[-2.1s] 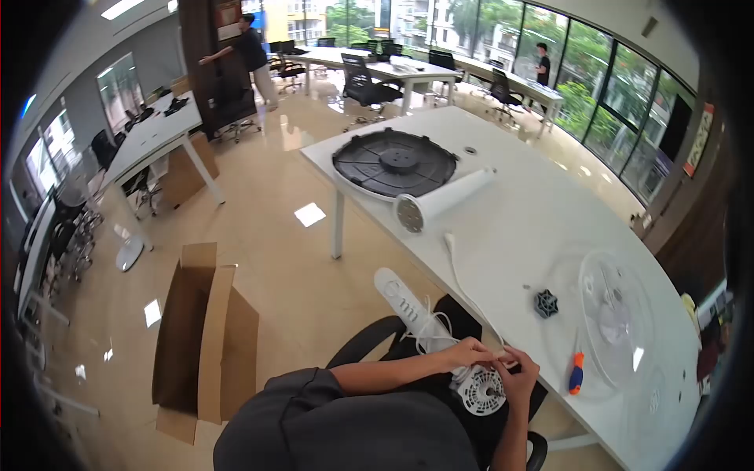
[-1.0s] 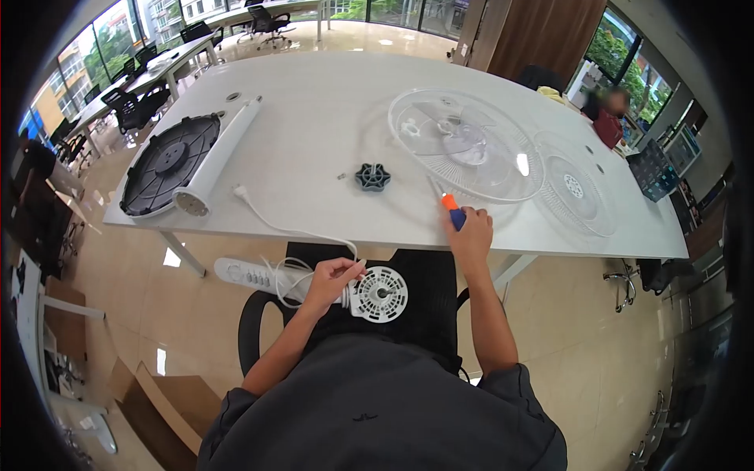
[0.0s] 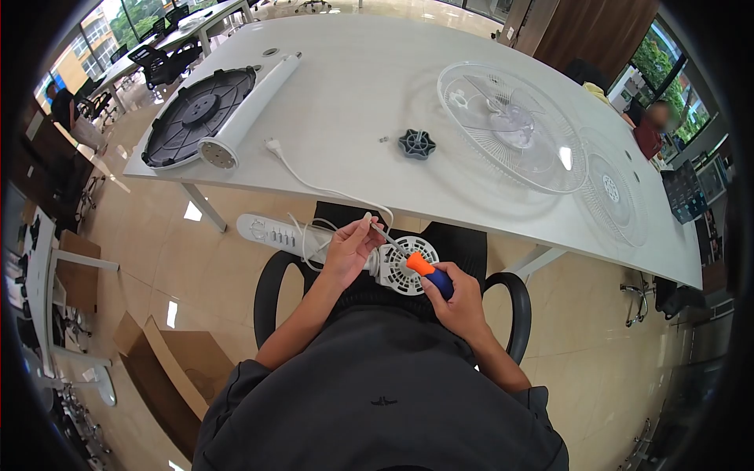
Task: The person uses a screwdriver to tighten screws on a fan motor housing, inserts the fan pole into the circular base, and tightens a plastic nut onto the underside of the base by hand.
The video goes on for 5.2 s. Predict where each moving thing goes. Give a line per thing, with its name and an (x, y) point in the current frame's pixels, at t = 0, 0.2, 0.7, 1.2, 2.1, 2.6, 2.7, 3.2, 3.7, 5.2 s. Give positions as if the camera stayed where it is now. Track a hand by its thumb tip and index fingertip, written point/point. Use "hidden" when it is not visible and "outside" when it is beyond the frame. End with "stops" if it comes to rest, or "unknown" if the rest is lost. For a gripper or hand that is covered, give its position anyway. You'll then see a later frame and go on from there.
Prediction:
orange and blue screwdriver: (417, 263) (415, 268) (474, 256) (475, 255) (445, 247) (425, 239) (425, 238) (432, 239) stops
small metal screw: (372, 224) (376, 226) (417, 219) (433, 253) hidden hidden hidden hidden hidden hidden
left hand: (362, 222)/(375, 219) (365, 224)/(378, 222) (403, 279)/(398, 233) (404, 299)/(404, 242) stops
right hand: (424, 282)/(435, 270) (429, 278)/(423, 285) (485, 273)/(492, 259) (487, 260)/(498, 244) (448, 254)/(462, 237) (415, 248)/(419, 224) (421, 244)/(426, 221) (436, 242)/(444, 223) (436, 233)/(444, 214) (434, 237)/(456, 218)

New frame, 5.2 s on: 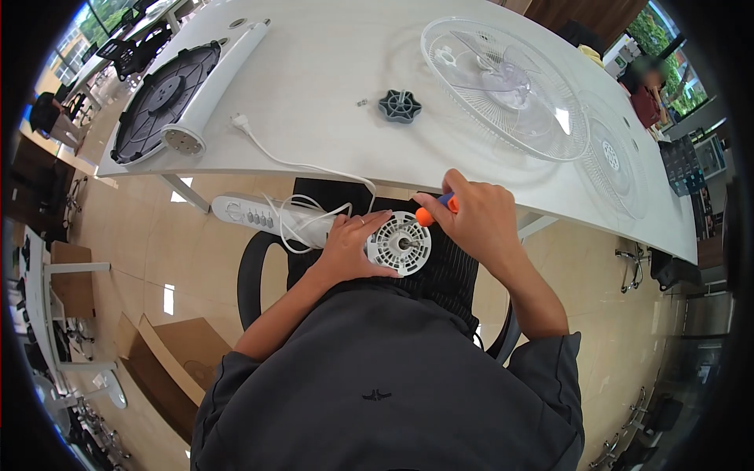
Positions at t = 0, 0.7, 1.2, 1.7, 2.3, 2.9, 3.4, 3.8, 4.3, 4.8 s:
orange and blue screwdriver: (425, 217) (406, 228) (410, 228) (422, 222) (412, 225) (466, 202) (501, 197) (500, 198) (432, 177) (405, 188)
small metal screw: hidden hidden hidden hidden hidden hidden (360, 100) (359, 101) (337, 113) (328, 129)
left hand: (393, 277)/(389, 215) (392, 284)/(387, 216) (392, 280)/(387, 211) (392, 280)/(388, 213) (389, 273)/(390, 209) (384, 256)/(385, 213) (358, 105)/(356, 93) (357, 105)/(350, 104) (323, 124)/(333, 110) (313, 133)/(328, 125)
right hand: (425, 212)/(449, 190) (416, 225)/(420, 191) (420, 226)/(429, 193) (430, 202)/(456, 195) (412, 236)/(419, 202) (504, 174)/(509, 192) (555, 187)/(528, 193) (553, 188)/(527, 194) (477, 201)/(456, 184) (436, 221)/(434, 193)

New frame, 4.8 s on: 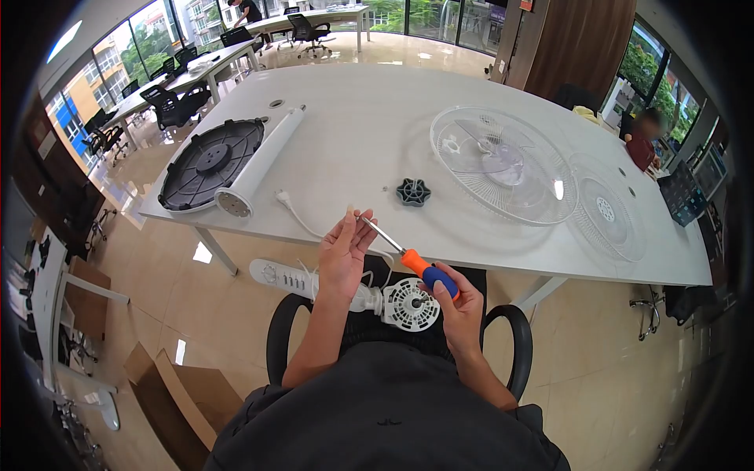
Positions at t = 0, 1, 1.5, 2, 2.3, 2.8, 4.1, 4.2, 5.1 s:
orange and blue screwdriver: (412, 260) (412, 265) (416, 271) (424, 263) (459, 257) (518, 297) (442, 298) stops
small metal screw: (357, 214) (357, 222) hidden hidden hidden (451, 301) hidden hidden hidden
left hand: (346, 217)/(357, 211) (346, 218)/(362, 218) (357, 227)/(370, 225) (368, 243)/(377, 235) (390, 278)/(360, 230) (397, 332)/(393, 279) stops
right hand: (435, 284)/(435, 264) (427, 297)/(438, 276) (443, 287)/(435, 276) (438, 279)/(427, 259) (478, 276)/(464, 253) (547, 294)/(561, 269) (448, 301)/(461, 275) (444, 301)/(459, 274) (447, 294)/(448, 272)

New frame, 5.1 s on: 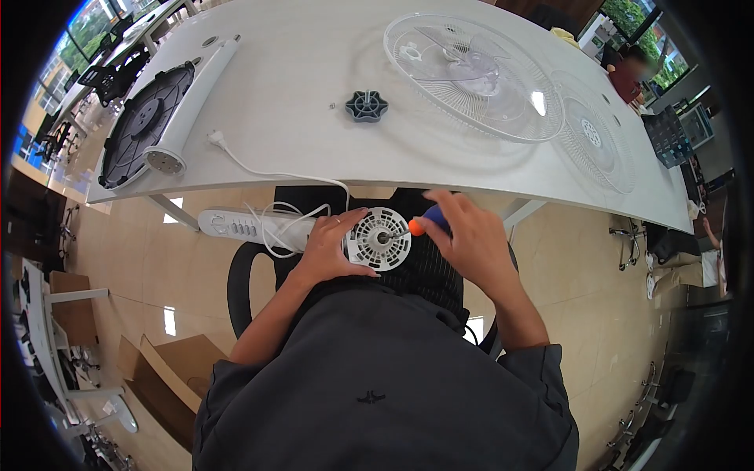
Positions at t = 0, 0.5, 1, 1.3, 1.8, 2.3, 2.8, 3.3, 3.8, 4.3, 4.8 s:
left hand: (372, 276)/(365, 211) (372, 275)/(364, 210) (371, 275)/(363, 211) (371, 275)/(365, 213) (374, 279)/(365, 215) (374, 276)/(366, 213) (371, 273)/(362, 209) (371, 274)/(363, 209) (370, 272)/(362, 208) (355, 266)/(360, 207) (356, 264)/(359, 208)
right hand: (429, 225)/(429, 198) (425, 221)/(434, 189) (418, 225)/(437, 196) (417, 215)/(433, 191) (410, 226)/(435, 197) (418, 229)/(432, 197) (419, 222)/(431, 194) (414, 227)/(435, 203) (407, 221)/(435, 204) (409, 230)/(436, 214) (409, 230)/(445, 219)

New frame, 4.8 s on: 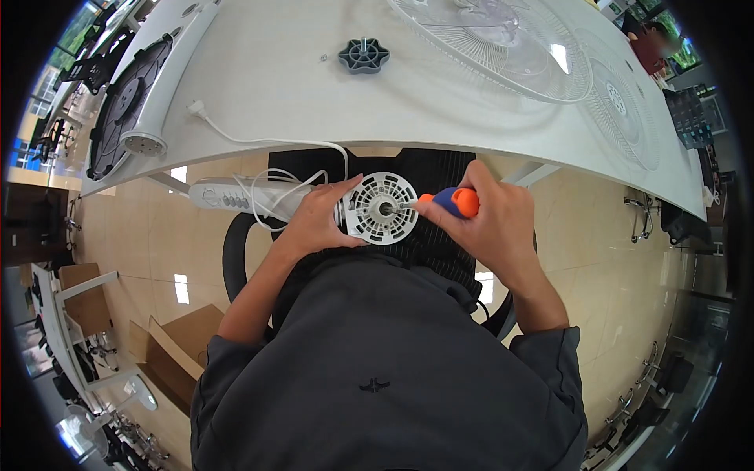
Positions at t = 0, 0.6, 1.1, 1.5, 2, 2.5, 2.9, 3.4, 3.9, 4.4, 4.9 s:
orange and blue screwdriver: (430, 203) (502, 189) (523, 192) (562, 145) (514, 136) (449, 157) (448, 164) (443, 170) (498, 178) (396, 202) (366, 203)
small metal screw: (324, 58) (324, 58) (324, 58) (324, 58) (326, 56) (333, 121) (326, 130) (325, 137) (373, 170) hidden hidden
left hand: (359, 241)/(362, 176) (359, 244)/(363, 175) (361, 248)/(364, 177) (306, 93)/(306, 74) (323, 60)/(321, 54) (303, 103)/(319, 95) (294, 128)/(318, 119) (294, 136)/(314, 119) (342, 233)/(325, 168) (358, 241)/(351, 178) (355, 244)/(350, 182)
right hand: (421, 209)/(465, 196) (548, 180)/(558, 193) (583, 187)/(578, 202) (618, 173)/(592, 175) (573, 157)/(549, 162) (513, 169)/(502, 162) (511, 180)/(506, 168) (489, 200)/(510, 176) (553, 195)/(571, 160) (423, 214)/(434, 171) (384, 214)/(383, 178)

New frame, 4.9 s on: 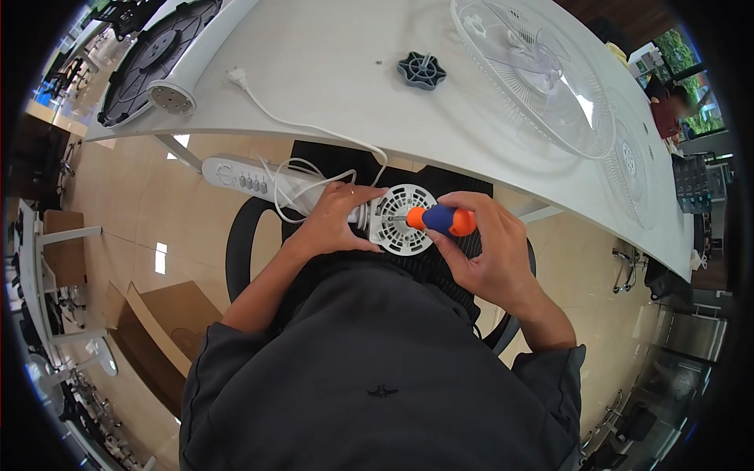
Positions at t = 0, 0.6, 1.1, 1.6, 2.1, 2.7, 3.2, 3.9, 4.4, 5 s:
orange and blue screwdriver: (422, 218) (416, 218) (411, 215) (410, 219) (410, 221) (412, 221) (412, 224) (413, 221) (471, 221) (513, 198)
white fan motor housing with control panel: (370, 214) (369, 214) (368, 215) (368, 214) (368, 214) (369, 213) (368, 213) (368, 214) (370, 213) (397, 203)
left hand: (377, 252)/(384, 190) (374, 251)/(384, 191) (374, 252)/(383, 191) (375, 252)/(383, 191) (376, 251)/(383, 190) (376, 252)/(383, 190) (375, 251)/(383, 189) (376, 251)/(383, 190) (379, 258)/(386, 198) (375, 65)/(364, 68)
right hand: (434, 231)/(447, 199) (425, 223)/(439, 188) (426, 226)/(434, 190) (420, 233)/(435, 197) (415, 244)/(423, 202) (420, 232)/(427, 196) (417, 228)/(428, 193) (418, 240)/(424, 194) (498, 206)/(520, 198) (556, 183)/(545, 184)

